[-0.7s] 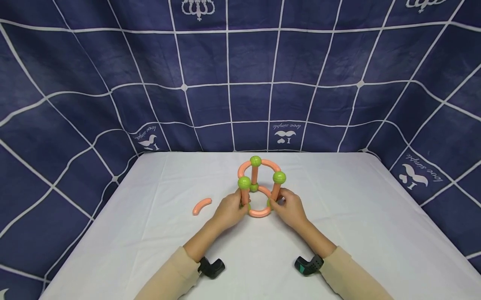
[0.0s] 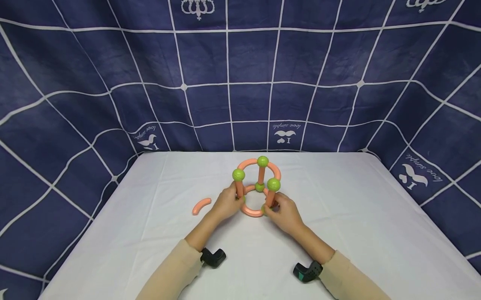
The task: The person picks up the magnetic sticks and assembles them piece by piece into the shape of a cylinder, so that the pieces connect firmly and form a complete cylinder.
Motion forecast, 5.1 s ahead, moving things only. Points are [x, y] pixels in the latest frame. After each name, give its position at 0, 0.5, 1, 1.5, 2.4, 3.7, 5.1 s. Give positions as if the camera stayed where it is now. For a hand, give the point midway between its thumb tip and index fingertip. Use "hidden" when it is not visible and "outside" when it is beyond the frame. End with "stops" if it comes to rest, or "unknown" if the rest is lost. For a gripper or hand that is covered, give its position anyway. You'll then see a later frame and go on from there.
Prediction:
curved orange magnetic stick: [201, 204] [201, 204] [201, 204] [201, 204] [201, 204] [202, 203] [234, 193]
left hand: [241, 194] [242, 190] [246, 189] [248, 189] [234, 193] [201, 206] [232, 192]
right hand: [264, 207] [260, 212] [256, 215] stops

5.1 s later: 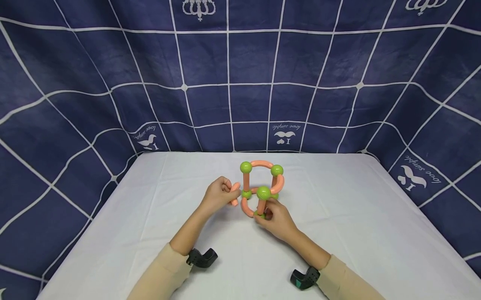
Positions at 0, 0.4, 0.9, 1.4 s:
curved orange magnetic stick: [234, 193] [239, 184] [245, 185] [248, 185]
left hand: [232, 192] [237, 184] [242, 181] [246, 182]

